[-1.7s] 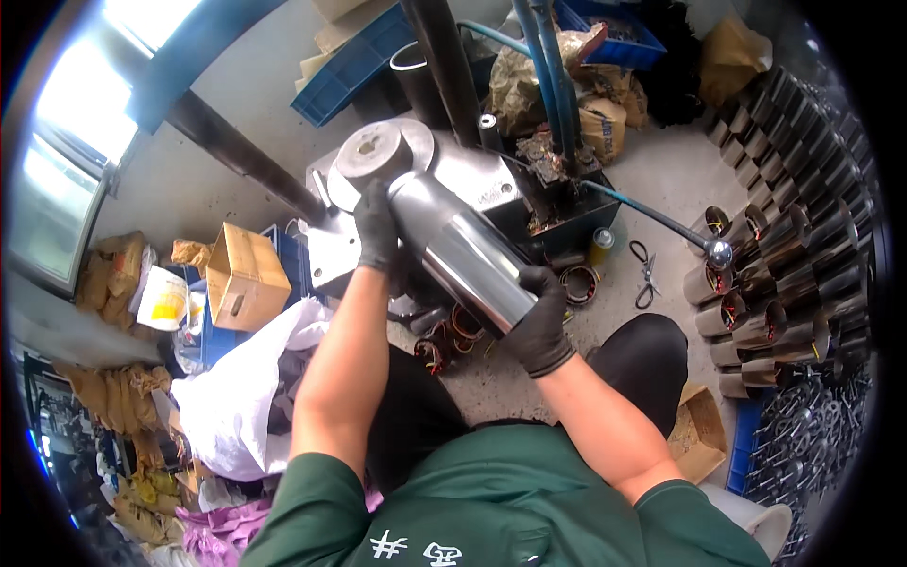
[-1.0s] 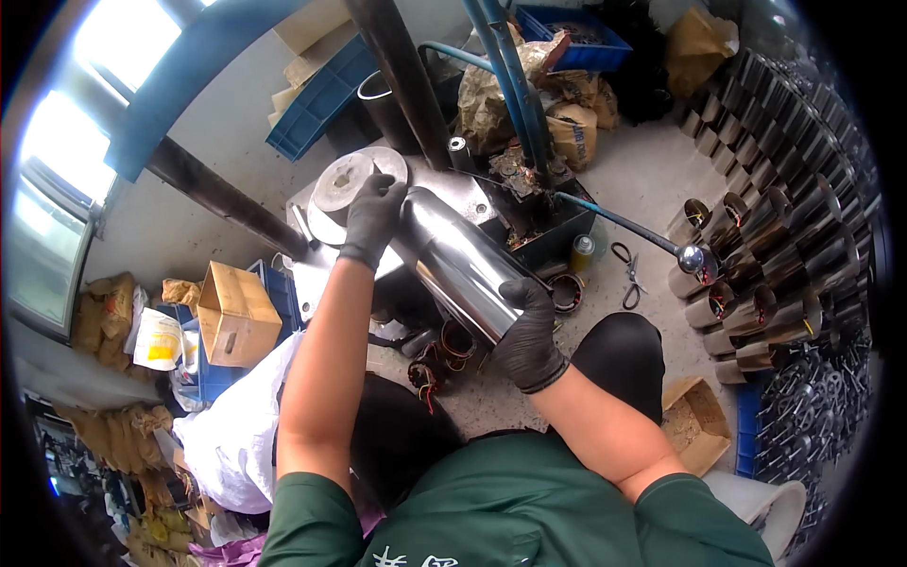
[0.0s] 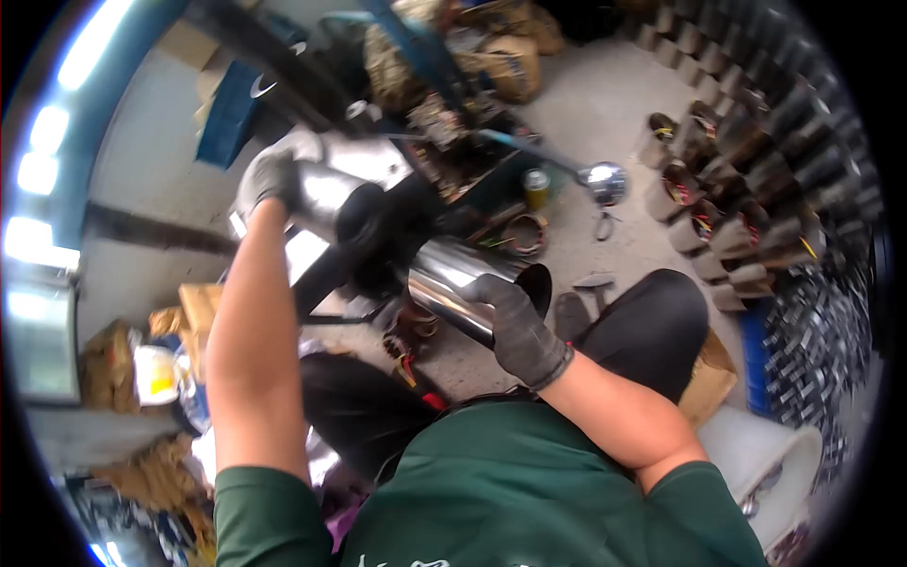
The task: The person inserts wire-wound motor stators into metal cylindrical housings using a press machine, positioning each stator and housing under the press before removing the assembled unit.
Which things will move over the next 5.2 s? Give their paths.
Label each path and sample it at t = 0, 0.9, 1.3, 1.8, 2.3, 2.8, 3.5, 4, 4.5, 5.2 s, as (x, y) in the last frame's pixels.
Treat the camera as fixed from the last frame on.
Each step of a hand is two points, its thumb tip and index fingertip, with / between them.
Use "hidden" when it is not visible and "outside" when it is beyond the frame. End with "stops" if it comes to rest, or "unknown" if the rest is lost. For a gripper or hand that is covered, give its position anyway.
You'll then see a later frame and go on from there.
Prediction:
shiny steel cylindrical housing: (475, 291) (705, 205) (697, 197) (620, 223) (343, 317) stops
grey steel cylindrical press mandrel: (333, 201) (353, 206) (351, 210) (351, 195) (354, 177) (329, 171) (234, 164) stops
left hand: (287, 154)/(284, 158) (295, 159)/(298, 161) (288, 164)/(286, 170) (270, 159)/(263, 153) (326, 202)/(333, 195) (307, 198)/(332, 186) (288, 176)/(306, 163) (275, 203)/(300, 190) (280, 210)/(306, 198) (284, 206)/(308, 196)
right hand: (460, 293)/(446, 289) (697, 180)/(706, 182) (700, 162)/(710, 169) (541, 244)/(504, 229) (362, 240)/(357, 199) (334, 209)/(320, 196) (222, 177)/(234, 161) (180, 90)/(183, 91) (230, 140)/(220, 123) (226, 99)/(229, 90)

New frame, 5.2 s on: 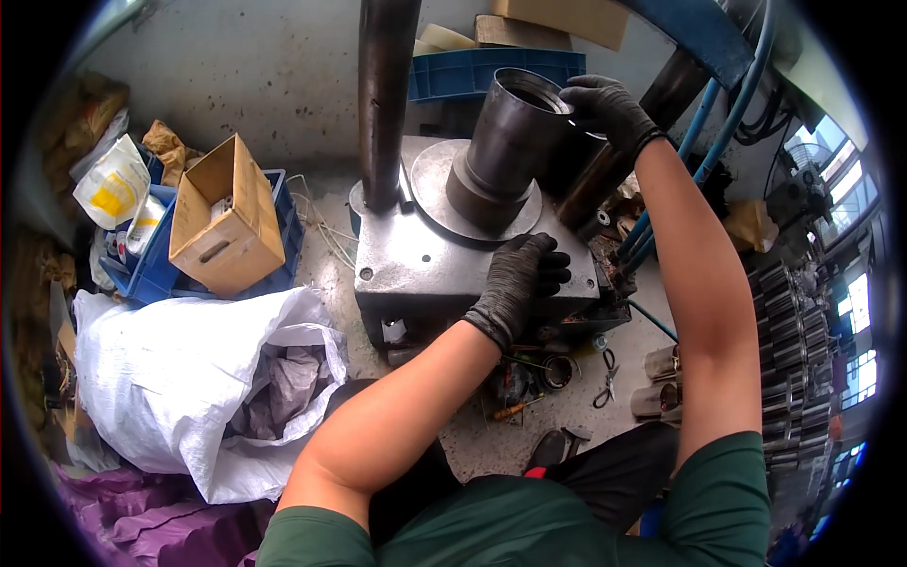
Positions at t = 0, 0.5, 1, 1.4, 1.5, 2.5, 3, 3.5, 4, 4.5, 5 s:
wire-wound motor stator: hidden hidden hidden hidden hidden (588, 320) (585, 320) (566, 312) (563, 302) (587, 303) (608, 333)
left hand: (548, 235)/(555, 244) (561, 242)/(561, 246) (492, 211)/(509, 213) (531, 242)/(546, 248) (531, 243)/(546, 250) (564, 316)/(570, 302) (567, 323)/(573, 300) (574, 323)/(567, 298) (552, 313)/(544, 287) (585, 337)/(577, 290) (591, 318)/(602, 290)
right hand: (568, 92)/(561, 83) (546, 75)/(543, 64) (537, 319)/(532, 307) (459, 388)/(462, 370) (445, 381)/(449, 364) (628, 316)/(601, 300) (635, 316)/(603, 298) (623, 315)/(588, 306) (626, 319)/(608, 294) (631, 320)/(604, 289) (668, 316)/(610, 296)

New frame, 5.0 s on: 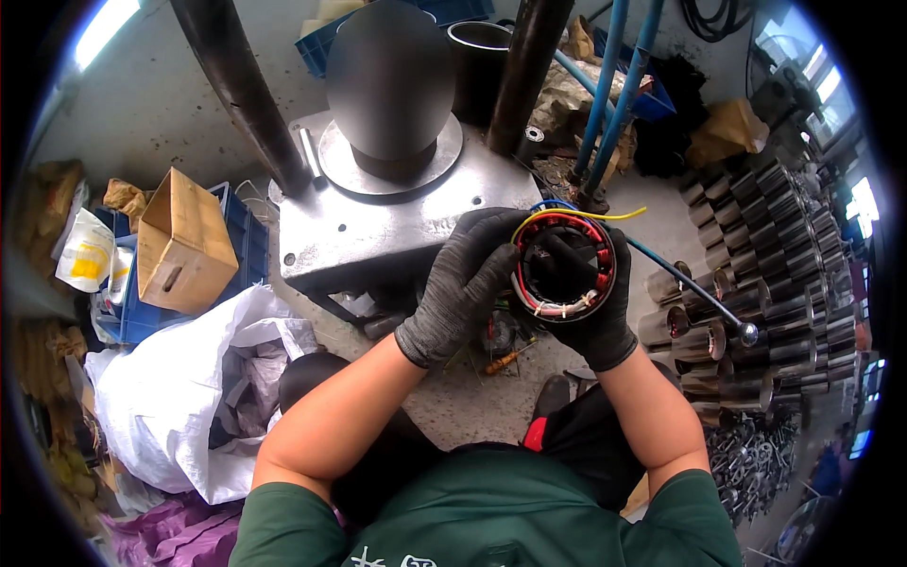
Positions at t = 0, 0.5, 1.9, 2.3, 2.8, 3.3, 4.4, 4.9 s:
wire-wound motor stator: (563, 265) (554, 276) (532, 303) (565, 268) (542, 276) (531, 291) (528, 256) (382, 15)
left hand: (516, 253)/(525, 217) (528, 281)/(552, 261) (519, 279)/(522, 238) (513, 281)/(501, 219) (521, 290)/(523, 234) (519, 280)/(511, 260) (537, 316)/(533, 275) (389, 58)/(370, 25)
right hand: (626, 234)/(549, 222) (611, 230)/(543, 225) (577, 257)/(512, 254) (594, 244)/(550, 222) (585, 226)/(536, 230) (567, 236)/(518, 248) (600, 216)/(519, 211) (581, 195)/(515, 198)

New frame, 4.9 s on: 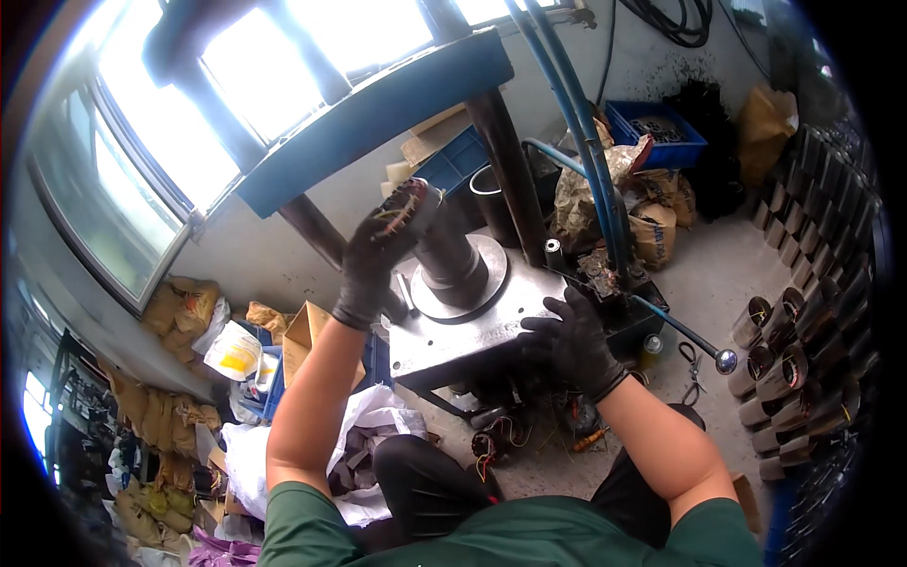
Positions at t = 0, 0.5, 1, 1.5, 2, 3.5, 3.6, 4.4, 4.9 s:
left hand: (414, 241)/(398, 222) (406, 212)/(398, 205) (419, 215)/(407, 207) (424, 214)/(400, 201) (421, 218)/(410, 201) (445, 555)/(438, 551) (443, 559)/(435, 555) outside outside
right hand: (570, 288)/(542, 301) (560, 300)/(533, 314) (552, 310)/(529, 329) (553, 315)/(529, 335) (550, 322)/(532, 340) (654, 373)/(645, 372) (661, 375)/(652, 375) (651, 349)/(649, 341) (658, 356)/(658, 360)

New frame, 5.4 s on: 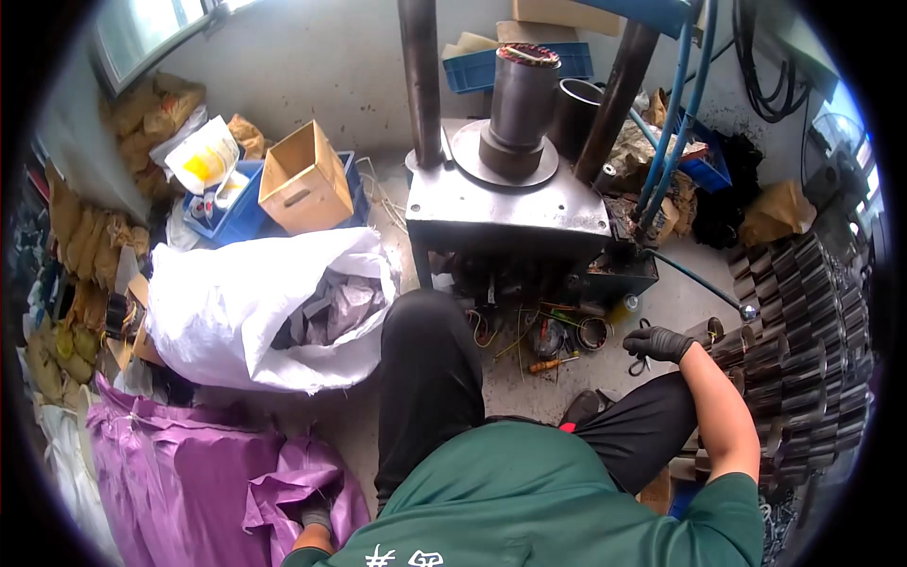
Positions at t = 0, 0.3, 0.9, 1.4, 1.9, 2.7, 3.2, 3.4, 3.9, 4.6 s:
purple woven sack: (305, 493) (322, 476) stops
grey wrapping paper: hidden (348, 480) (377, 174) (571, 301) (568, 302) (570, 308) (535, 399) (531, 380) (518, 274) (314, 315)
steel cylindrical housing: hidden hidden (377, 180) (576, 297) (567, 295) (571, 288) (537, 424) (529, 417) (507, 396) (509, 390)
left hand: (338, 509)/(338, 493) (334, 501)/(344, 493) (343, 242)/(334, 220) (551, 280)/(555, 266) (549, 283)/(556, 273) (537, 290)/(532, 280) (537, 404)/(542, 389) (525, 388)/(529, 361) (521, 249)/(521, 235) (314, 285)/(315, 274)
right hand: (625, 344)/(624, 346) (616, 348)/(615, 342) (595, 285)/(578, 260) (610, 302)/(597, 288) (606, 301)/(593, 290) (615, 302)/(593, 294) (535, 393)/(534, 388) (535, 377)/(528, 373) (594, 293)/(588, 283) (536, 402)/(542, 395)

